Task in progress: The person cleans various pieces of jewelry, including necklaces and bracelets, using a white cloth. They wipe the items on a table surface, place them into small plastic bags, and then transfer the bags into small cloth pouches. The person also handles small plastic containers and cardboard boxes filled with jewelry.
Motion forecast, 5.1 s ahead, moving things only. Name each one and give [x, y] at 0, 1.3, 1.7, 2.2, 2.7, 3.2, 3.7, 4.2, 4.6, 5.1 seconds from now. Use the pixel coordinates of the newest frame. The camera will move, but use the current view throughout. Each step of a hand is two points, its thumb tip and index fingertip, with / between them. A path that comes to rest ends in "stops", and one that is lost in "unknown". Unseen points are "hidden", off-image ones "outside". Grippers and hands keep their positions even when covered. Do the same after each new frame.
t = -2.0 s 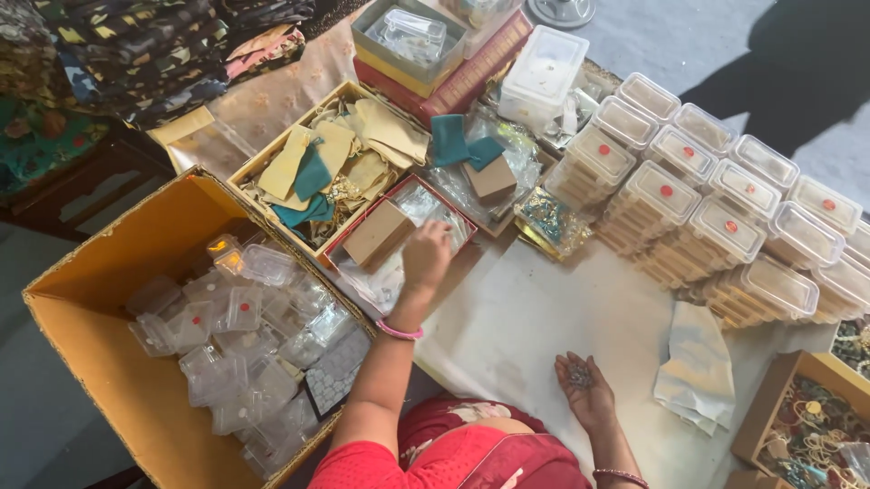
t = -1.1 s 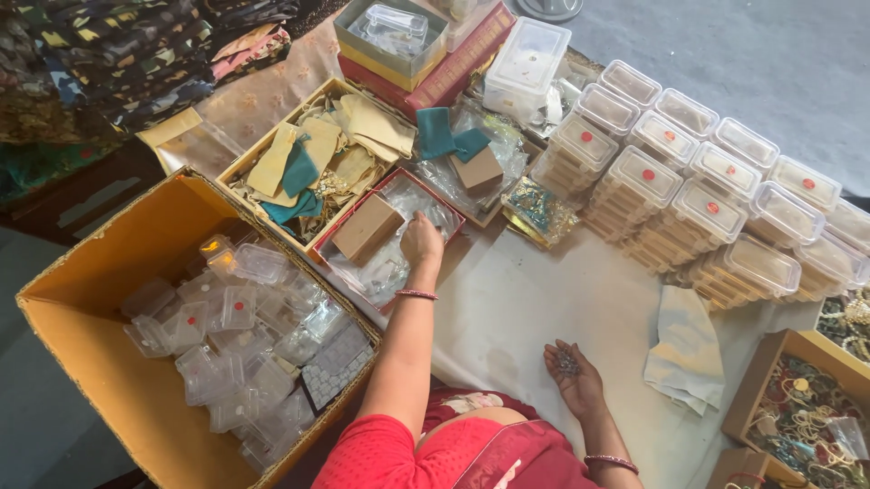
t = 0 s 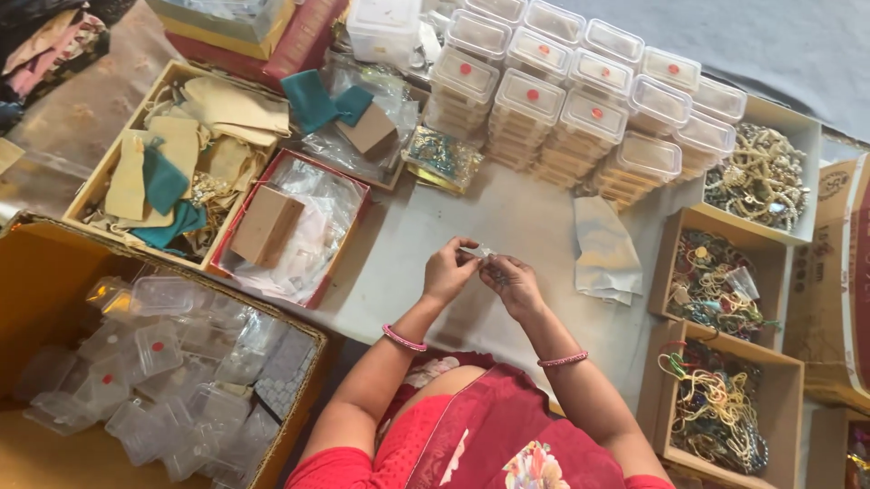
small dark beaded jewelry piece: [498, 274] hidden [509, 261] [503, 255] [497, 261] [485, 254] [479, 286] stops
small clear plastic bag: [478, 253] [491, 274] [492, 270] [499, 266] [492, 265] [486, 250] [476, 278] stops
bunch of beige and teal pouches: [154, 170] [154, 170] [154, 170] [154, 170] [154, 170] [154, 170] [154, 170] [154, 170] [154, 170] [178, 172]
left hand: [479, 260]/[474, 246] [490, 280]/[495, 254] [486, 273]/[483, 256] [517, 288]/[498, 245] [500, 271]/[496, 254] [509, 259]/[487, 238] [444, 236]/[423, 223] [367, 244]/[364, 236] [280, 214]/[271, 209] [232, 190]/[160, 165]
right hand: [496, 257]/[490, 257] [490, 268]/[489, 269] [499, 268]/[499, 263] [494, 264]/[498, 256] [495, 266]/[491, 255] [514, 249]/[515, 246] [514, 262]/[526, 247] [472, 300]/[478, 264] [489, 307]/[495, 276] [500, 300]/[506, 271]

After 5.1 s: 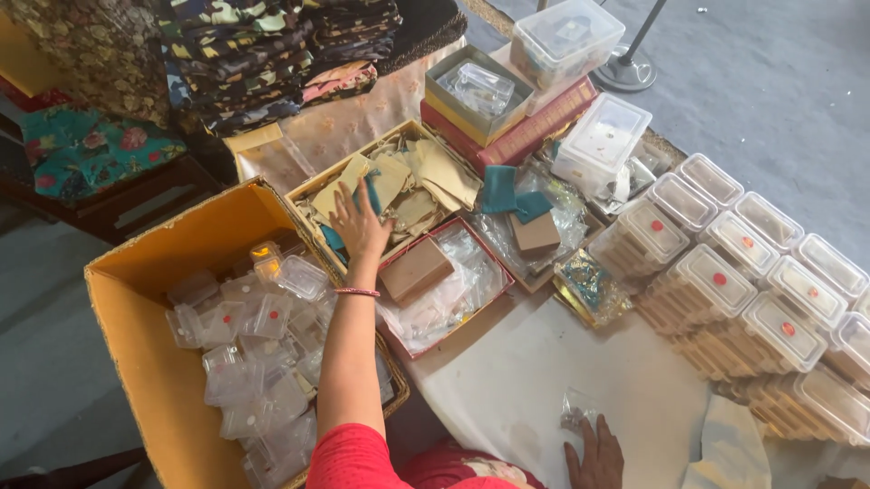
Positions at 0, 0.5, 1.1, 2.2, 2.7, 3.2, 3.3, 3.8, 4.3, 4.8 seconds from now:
small beige drawstring pouch: hidden hidden hidden hidden hidden hidden [319, 225] [342, 181] [471, 206] [567, 333]
bunch of beige and teal pouches: [364, 187] [366, 183] [450, 182] [449, 171] stops
left hand: [394, 220]/[360, 178] [364, 190]/[356, 193] [468, 199]/[457, 189] [398, 213]/[364, 218] [342, 234]/[331, 223] [341, 227]/[320, 214] [342, 224]/[325, 218] [349, 207]/[343, 203] [477, 235]/[484, 227] [552, 372]/[560, 356]
right hand: [567, 444]/[588, 418] [566, 449]/[585, 427] [579, 457]/[599, 431] [586, 449]/[602, 422] [585, 448]/[602, 422] [581, 456]/[598, 431] [578, 456]/[596, 430] [576, 448]/[594, 422] [582, 418]/[596, 399] [555, 416]/[573, 404]

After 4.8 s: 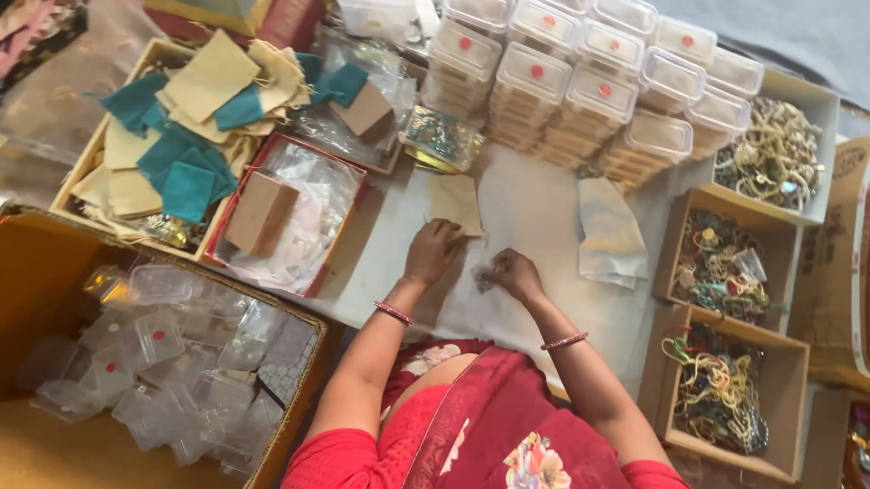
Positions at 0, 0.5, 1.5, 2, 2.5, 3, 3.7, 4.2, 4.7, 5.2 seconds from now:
small dark beaded jewelry piece: [485, 280] [504, 263] hidden hidden hidden hidden hidden hidden hidden hidden
small clear plastic bag: [485, 276] [501, 257] [498, 266] hidden hidden hidden hidden hidden hidden hidden
small beige drawstring pouch: [455, 204] [461, 216] [475, 236] [494, 239] [492, 253] [491, 254] [489, 248] [488, 279] [491, 291] [486, 292]
left hand: [460, 246]/[459, 229] [476, 242]/[467, 239] [485, 258]/[497, 249] [482, 233]/[496, 226] [469, 263]/[476, 254] [469, 267]/[463, 262] [471, 281]/[477, 265] [482, 282]/[485, 267] [480, 279]/[480, 266] [429, 275]/[432, 263]
right hand: [486, 278]/[498, 259] [501, 263]/[502, 249] [508, 250]/[510, 246] [498, 252]/[500, 237] [510, 287]/[520, 279] [504, 279]/[509, 279] [497, 286]/[493, 266] [499, 287]/[497, 280] [498, 287]/[503, 262] [484, 291]/[477, 285]

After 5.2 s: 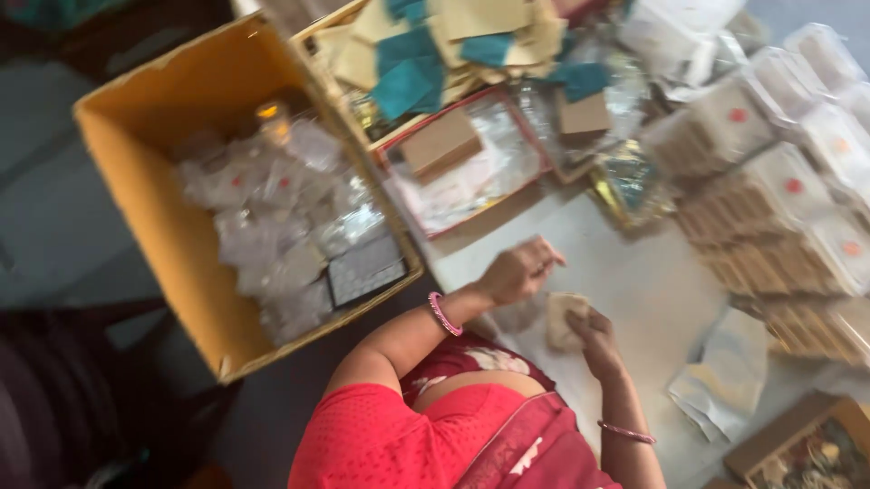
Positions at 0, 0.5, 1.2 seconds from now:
small beige drawstring pouch: [565, 321] [602, 327] [607, 329]
left hand: [543, 272]/[554, 264] [357, 234]/[340, 228] [380, 223]/[362, 224]
right hand: [566, 319]/[560, 309] [607, 323]/[597, 309] [613, 325]/[604, 310]

